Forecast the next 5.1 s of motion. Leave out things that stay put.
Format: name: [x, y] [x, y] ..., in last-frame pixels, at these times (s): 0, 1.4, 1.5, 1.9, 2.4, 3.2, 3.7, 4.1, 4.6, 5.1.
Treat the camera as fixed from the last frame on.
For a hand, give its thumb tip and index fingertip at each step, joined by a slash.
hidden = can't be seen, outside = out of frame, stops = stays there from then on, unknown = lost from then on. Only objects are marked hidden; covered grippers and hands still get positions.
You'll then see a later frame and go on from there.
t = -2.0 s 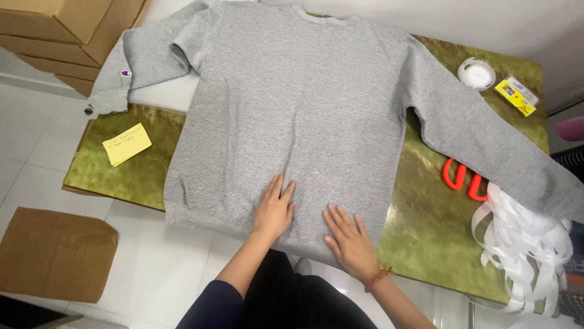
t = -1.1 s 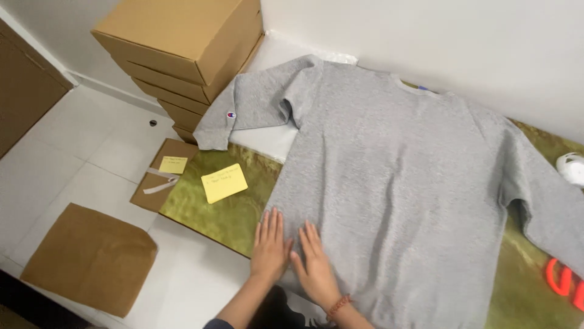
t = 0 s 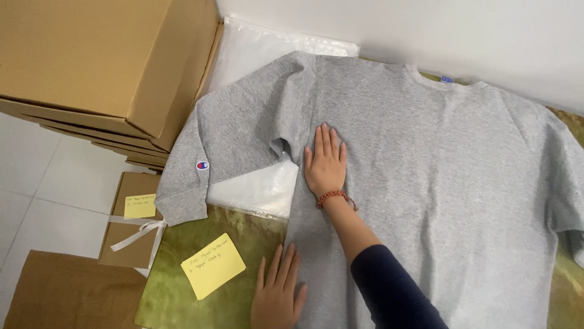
left hand: [308, 285]/[298, 252] [303, 232]/[298, 210] [305, 231]/[298, 210] [296, 223]/[296, 217] [294, 224]/[295, 216] [309, 234]/[304, 206] [342, 297]/[340, 268] [346, 305]/[344, 273] [375, 309]/[363, 272] [430, 305]/[416, 284]
right hand: [307, 149]/[319, 128] [324, 89]/[328, 70] [323, 113]/[319, 93] [377, 85]/[383, 69] [408, 103]/[416, 86] [374, 221]/[383, 195] [363, 315]/[370, 285] outside/[377, 327] outside/[442, 308] [447, 321]/[461, 294]

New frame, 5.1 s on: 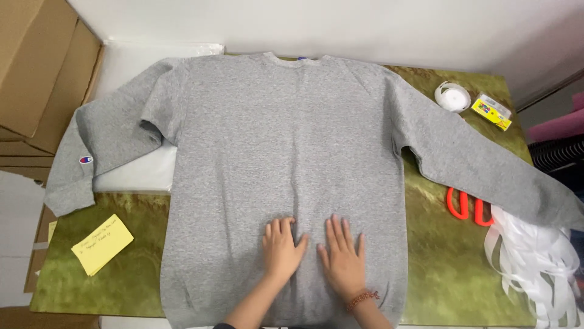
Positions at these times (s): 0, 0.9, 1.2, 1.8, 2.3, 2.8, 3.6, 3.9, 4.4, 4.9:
left hand: [306, 238]/[293, 223] [301, 232]/[292, 238] [301, 233]/[292, 240] [301, 237]/[294, 237] [290, 176]/[284, 154] [292, 142]/[286, 119] [292, 141]/[286, 118] [291, 142]/[285, 118] stops
right hand: [319, 246]/[328, 220] [315, 234]/[323, 209] [303, 254]/[305, 225] [304, 222]/[307, 197] [312, 192]/[313, 169] [348, 98]/[357, 86] [323, 83]/[326, 69] [322, 80]/[327, 66] [330, 91]/[335, 77] [295, 82]/[298, 67]

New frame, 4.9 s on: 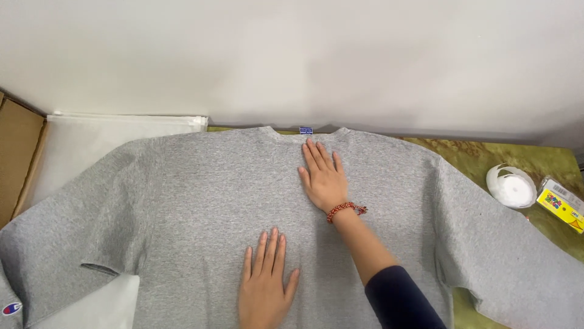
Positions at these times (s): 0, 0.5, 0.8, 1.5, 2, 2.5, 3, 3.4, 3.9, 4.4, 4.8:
grey sweatshirt: [294, 279] [294, 279] [294, 279] [294, 279] [294, 279] [294, 279] [294, 279] [294, 279] [287, 302] [288, 303] [313, 298]
left hand: [298, 269]/[282, 236] [297, 271]/[282, 237] [295, 272]/[282, 237] outside outside outside outside outside outside outside outside
right hand: [299, 169]/[303, 146] [379, 181]/[392, 161] [366, 225]/[378, 199] outside outside outside outside outside outside outside/[2, 305] outside

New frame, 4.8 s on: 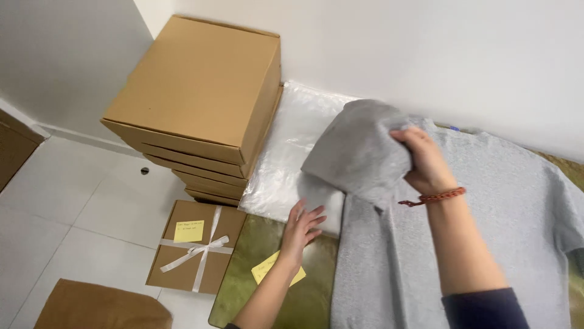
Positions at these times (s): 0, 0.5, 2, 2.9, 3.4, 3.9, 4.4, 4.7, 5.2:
grey sweatshirt: [452, 242] [446, 245] [462, 248] [476, 248] [461, 236] [475, 230] [488, 222] [464, 224] [471, 226]
left hand: [304, 209]/[305, 199] [349, 257]/[346, 243] outside outside [404, 275]/[391, 264] [399, 261]/[391, 248] [434, 196]/[431, 181] [441, 206]/[424, 183] [440, 227]/[427, 200]
right hand: [392, 135]/[402, 142] outside [489, 206]/[476, 185] [514, 214]/[511, 204] [503, 238]/[520, 227] [435, 274]/[423, 253] [545, 243]/[539, 216] [544, 262]/[556, 249] [564, 251]/[564, 247]

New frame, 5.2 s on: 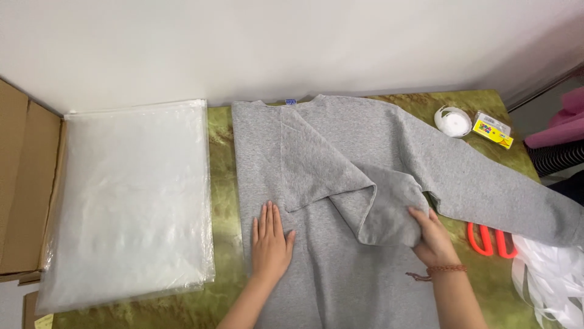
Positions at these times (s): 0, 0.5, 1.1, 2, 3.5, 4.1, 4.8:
grey sweatshirt: [330, 210] [336, 209] [335, 221] [334, 233] [342, 241] [340, 231] [329, 209]
left hand: [294, 229]/[274, 205] [295, 239]/[280, 215] [313, 295]/[302, 278] outside outside [297, 302]/[295, 291] [293, 206]/[281, 186]
right hand: [408, 209]/[411, 202] [504, 157]/[520, 143] [331, 208]/[327, 208] [303, 226]/[308, 228] [331, 180]/[338, 186] [281, 238]/[280, 220] [459, 162]/[471, 157]

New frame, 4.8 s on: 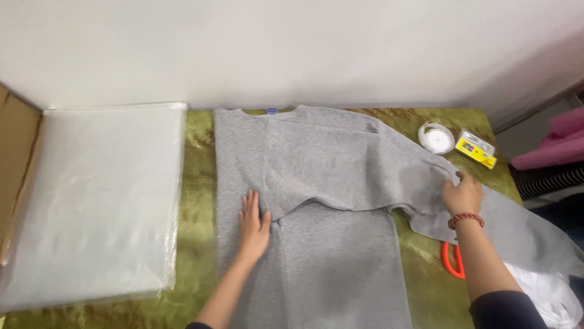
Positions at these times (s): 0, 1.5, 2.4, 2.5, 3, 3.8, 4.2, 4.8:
grey sweatshirt: [310, 219] [310, 214] [306, 213] [304, 225] [305, 262] [302, 256] [307, 224] [311, 229]
left hand: [266, 214]/[255, 192] [283, 194]/[275, 172] [247, 169]/[233, 153] [255, 176]/[251, 167] [220, 215]/[243, 215] [262, 244]/[261, 234] [227, 220]/[231, 220] [246, 247]/[225, 225]
right hand: [441, 179]/[453, 174] [468, 151]/[464, 143] [470, 134]/[454, 109] [462, 153]/[440, 126] outside [293, 327]/[278, 315] [288, 143]/[293, 113] [303, 226]/[311, 202]

